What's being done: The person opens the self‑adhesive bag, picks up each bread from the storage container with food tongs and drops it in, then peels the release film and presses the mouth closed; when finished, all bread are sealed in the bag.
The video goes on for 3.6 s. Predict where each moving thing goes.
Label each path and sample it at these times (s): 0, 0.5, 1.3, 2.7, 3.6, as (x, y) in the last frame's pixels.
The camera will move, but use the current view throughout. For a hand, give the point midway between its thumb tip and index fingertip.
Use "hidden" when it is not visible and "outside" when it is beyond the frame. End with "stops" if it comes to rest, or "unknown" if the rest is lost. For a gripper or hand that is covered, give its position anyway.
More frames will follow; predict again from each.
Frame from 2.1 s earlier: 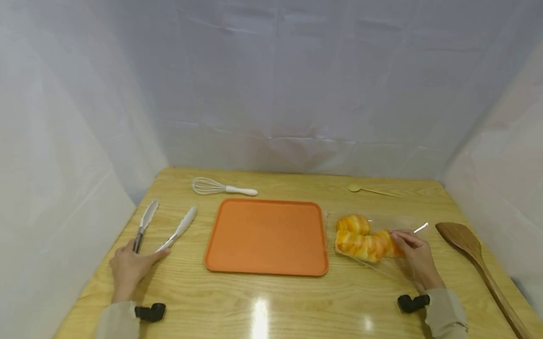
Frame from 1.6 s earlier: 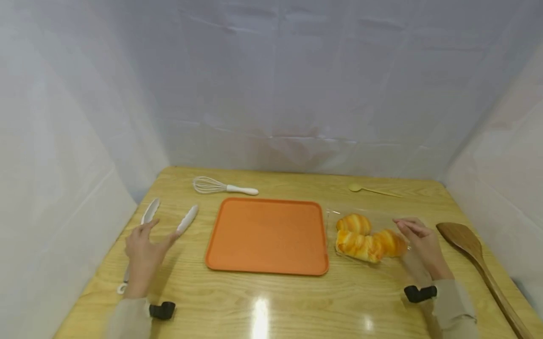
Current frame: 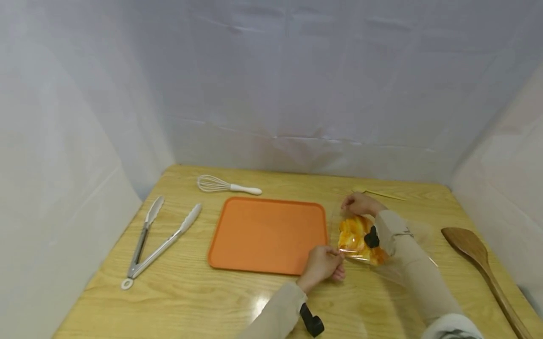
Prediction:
clear plastic bag of bread rolls: (367, 244) (365, 235) (378, 215) (388, 202) (394, 215)
left hand: (336, 254) (322, 231) (337, 188) (346, 179) (351, 186)
right hand: (335, 207) (360, 190) (412, 199) (426, 198) (435, 203)

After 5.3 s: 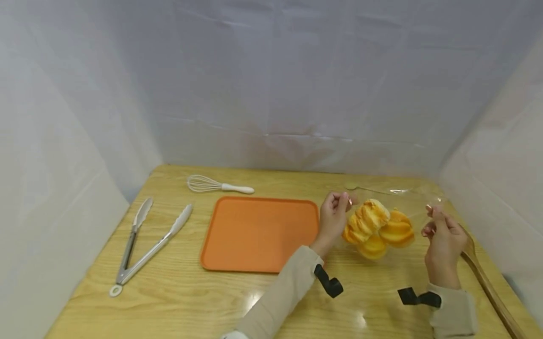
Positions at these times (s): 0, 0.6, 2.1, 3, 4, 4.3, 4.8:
clear plastic bag of bread rolls: (384, 224) (380, 229) (388, 227) (385, 226) (381, 228) (380, 228) (366, 232)
right hand: (420, 204) (415, 202) (350, 196) (339, 188) stops

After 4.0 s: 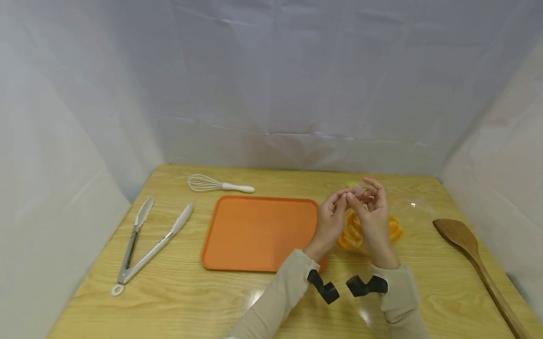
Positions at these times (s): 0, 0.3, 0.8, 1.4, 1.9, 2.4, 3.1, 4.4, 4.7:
clear plastic bag of bread rolls: (382, 227) (381, 226) (367, 230) (365, 230) (367, 228) (368, 226) (363, 226) stops
thin clear release film strip: hidden hidden hidden hidden (356, 188) (386, 189) (439, 194) hidden hidden
left hand: (344, 191) (343, 193) (336, 193) (339, 197) (335, 196) (335, 196) (323, 190) (314, 187) (314, 187)
right hand: (345, 186) (345, 186) (342, 188) (342, 188) (355, 192) (388, 188) (452, 189) (440, 248) (424, 273)

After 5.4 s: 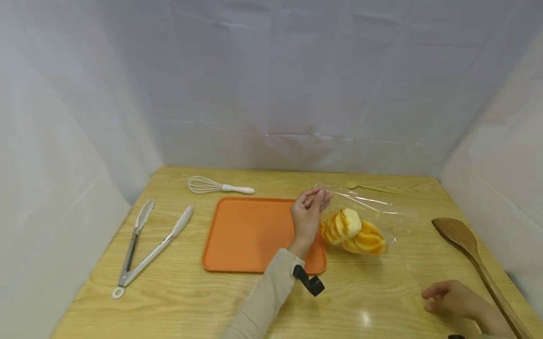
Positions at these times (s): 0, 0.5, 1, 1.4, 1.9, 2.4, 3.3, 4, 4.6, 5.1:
clear plastic bag of bread rolls: (360, 226) (360, 226) (360, 226) (370, 232) (368, 234) (366, 235) (370, 231) (373, 234) (372, 232) (370, 222)
left hand: (315, 189) (315, 189) (317, 187) (326, 189) (325, 193) (324, 193) (326, 199) (324, 208) (326, 210) (342, 198)
right hand: (410, 295) (403, 253) (393, 215) (405, 203) (402, 201) (397, 212) (406, 208) (410, 210) (398, 207) (384, 187)

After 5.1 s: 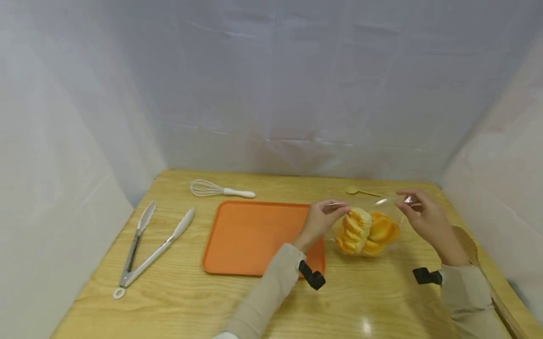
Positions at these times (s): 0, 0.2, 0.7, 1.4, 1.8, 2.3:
left hand: (340, 205) (347, 205) (341, 205) (329, 207) (327, 204) unknown
right hand: (383, 195) (358, 198) (362, 215) (387, 209) (393, 201) unknown

